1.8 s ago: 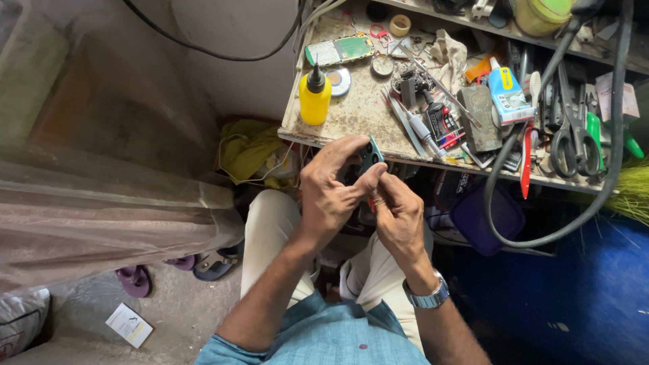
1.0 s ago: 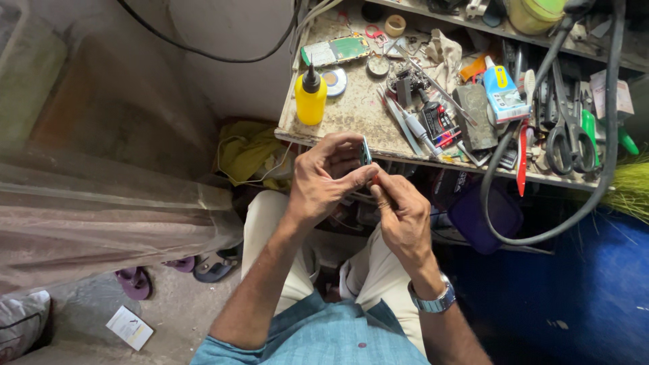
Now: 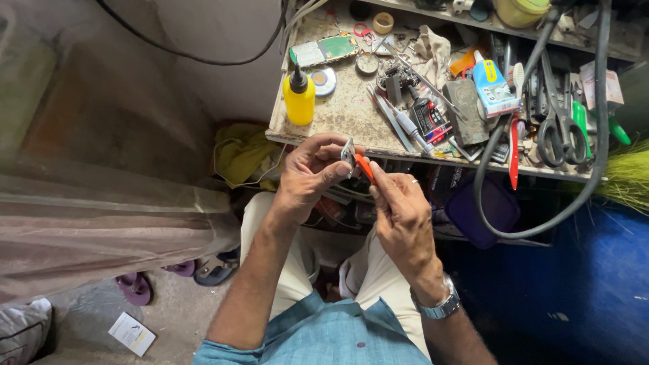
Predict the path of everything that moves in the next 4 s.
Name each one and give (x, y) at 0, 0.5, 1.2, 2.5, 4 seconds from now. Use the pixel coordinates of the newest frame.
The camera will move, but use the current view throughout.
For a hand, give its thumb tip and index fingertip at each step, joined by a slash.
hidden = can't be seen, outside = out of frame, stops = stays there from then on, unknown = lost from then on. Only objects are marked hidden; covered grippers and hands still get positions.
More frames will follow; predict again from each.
left hand: (347, 167)/(347, 142) (351, 174)/(347, 141) (349, 166)/(349, 131) (341, 164)/(347, 129) (328, 145)/(345, 138)

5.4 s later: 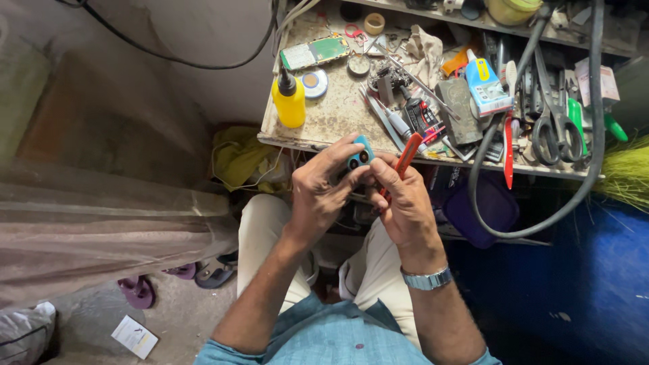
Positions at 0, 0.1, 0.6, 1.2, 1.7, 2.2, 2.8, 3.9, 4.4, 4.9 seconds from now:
square teal and silver phone camera cover: (360, 154) (359, 154) (362, 156) (363, 157) (330, 151) (306, 157) (303, 153) (318, 157) stops
orange utility knife: (403, 162) (403, 162) (408, 161) (412, 161) (383, 112) (327, 106) stops
yellow squeeze bottle with black nozzle: (289, 100) (289, 100) (289, 100) (289, 100) (289, 100) (289, 100) (367, 131) (369, 137) stops
left hand: (363, 173)/(358, 146) (362, 171)/(358, 146) (362, 173)/(359, 150) (367, 174)/(364, 150) (314, 149)/(324, 133) (282, 155)/(309, 145) (278, 151)/(313, 141) (293, 155)/(317, 142) (291, 156)/(311, 138) (290, 157)/(313, 138)
right hand: (379, 164)/(368, 161) (377, 165)/(366, 161) (377, 165)/(367, 163) (380, 161)/(370, 159) (389, 138)/(394, 100) (299, 117)/(310, 51) (354, 148)/(361, 104) (380, 156)/(355, 118) (375, 154)/(355, 118) (376, 153)/(355, 118)

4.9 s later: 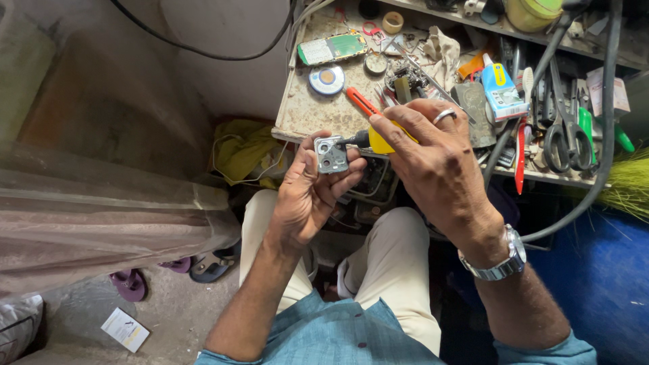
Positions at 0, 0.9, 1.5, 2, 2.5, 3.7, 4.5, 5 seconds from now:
square teal and silver phone camera cover: (331, 155) (320, 160) (315, 157) (314, 158) (319, 158) (333, 166) (331, 167) (325, 163)
orange utility knife: (363, 103) (363, 103) (363, 103) (364, 108) (350, 164) (340, 177) (342, 182) (356, 186)
yellow squeeze bottle with black nozzle: (387, 138) (337, 91) (326, 91) stops
left hand: (304, 152)/(327, 134) (290, 159)/(313, 137) (293, 167)/(321, 134) (299, 170)/(319, 135) (319, 172)/(315, 135) (336, 188)/(333, 142) (335, 186)/(326, 142) (331, 179)/(322, 139)
right hand: (394, 151)/(377, 115) (328, 98)/(343, 65) (334, 126)/(354, 58) (371, 120)/(381, 113) (374, 182)/(360, 157) (360, 193)/(346, 175) (375, 209)/(351, 173) (375, 213)/(370, 178)

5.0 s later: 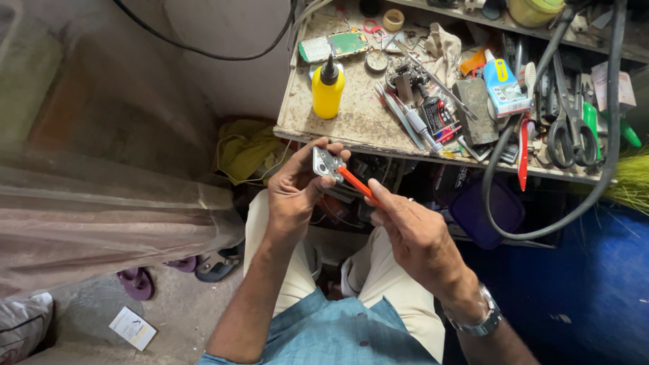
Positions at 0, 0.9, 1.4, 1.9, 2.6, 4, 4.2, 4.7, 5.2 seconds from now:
square teal and silver phone camera cover: (328, 164) (329, 170) (329, 166) (329, 167) (339, 152) (360, 129) (326, 141) (328, 161) (373, 160)
orange utility knife: (359, 186) (351, 189) (350, 190) (351, 192) (363, 179) (465, 173) (507, 200) (443, 260) (455, 264)
left hand: (334, 180)/(325, 140) (332, 189)/(330, 146) (337, 186)/(328, 143) (308, 172)/(320, 150) (330, 164)/(330, 142) (366, 158)/(353, 117) (326, 170)/(312, 140) (305, 178)/(314, 174) (371, 185)/(363, 175)
right hand: (378, 214)/(373, 179) (378, 209)/(363, 186) (379, 217)/(364, 187) (378, 220)/(364, 191) (392, 211)/(378, 179) (465, 194)/(470, 174) (492, 220)/(494, 210) (436, 274)/(435, 262) (443, 276)/(441, 263)

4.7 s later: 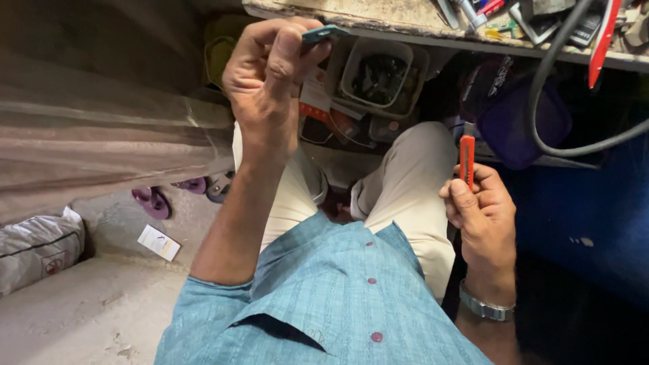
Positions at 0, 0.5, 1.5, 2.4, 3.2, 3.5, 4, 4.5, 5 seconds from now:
square teal and silver phone camera cover: (324, 33) (383, 15) outside stops
orange utility knife: (467, 164) (482, 166) hidden hidden (507, 252) (512, 259) (506, 257) stops
left hand: (287, 44)/(300, 41) (377, 42)/(364, 21) (298, 138)/(295, 127) outside (319, 166)/(317, 160) (310, 125)/(304, 121) (325, 121)/(319, 112) (325, 136)/(323, 130) (321, 129)/(320, 125)
right hand: (457, 181)/(456, 168) (466, 181)/(465, 167) (618, 306)/(622, 291) outside (470, 238)/(473, 232) (474, 242)/(473, 238) stops

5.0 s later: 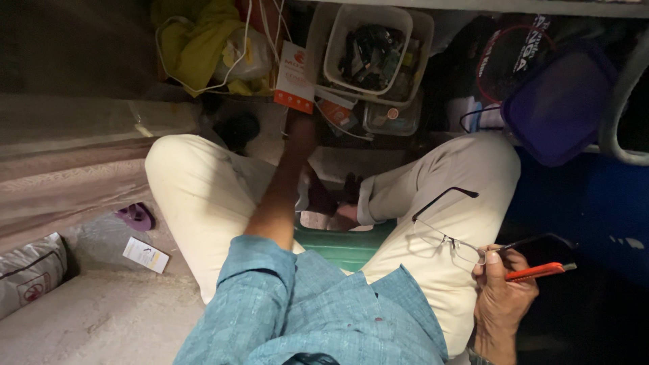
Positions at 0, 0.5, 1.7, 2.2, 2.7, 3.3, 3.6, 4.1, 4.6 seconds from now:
orange utility knife: (533, 272) (533, 272) (532, 271) (532, 270) (530, 270) (525, 268) (520, 261) (523, 258) (606, 270)
thin-framed eyeglasses: (448, 241) (449, 241) (448, 239) (447, 238) (446, 238) (443, 239) (441, 234) (443, 229) (472, 216)
left hand: (314, 125)/(313, 121) (297, 121)/(295, 116) (333, 116)/(330, 104) (335, 122)/(324, 112) (340, 141)/(339, 132) (358, 150)/(357, 142) (361, 149)/(360, 139) (359, 150)/(359, 140) (346, 158)/(351, 150)
right hand: (489, 252)/(490, 249) (489, 253)/(490, 249) (490, 253)/(491, 249) (489, 251)/(490, 247) (488, 251)/(489, 248) (483, 251)/(485, 247) (480, 246)/(482, 242) (484, 242)/(483, 239) (532, 240)/(532, 234)

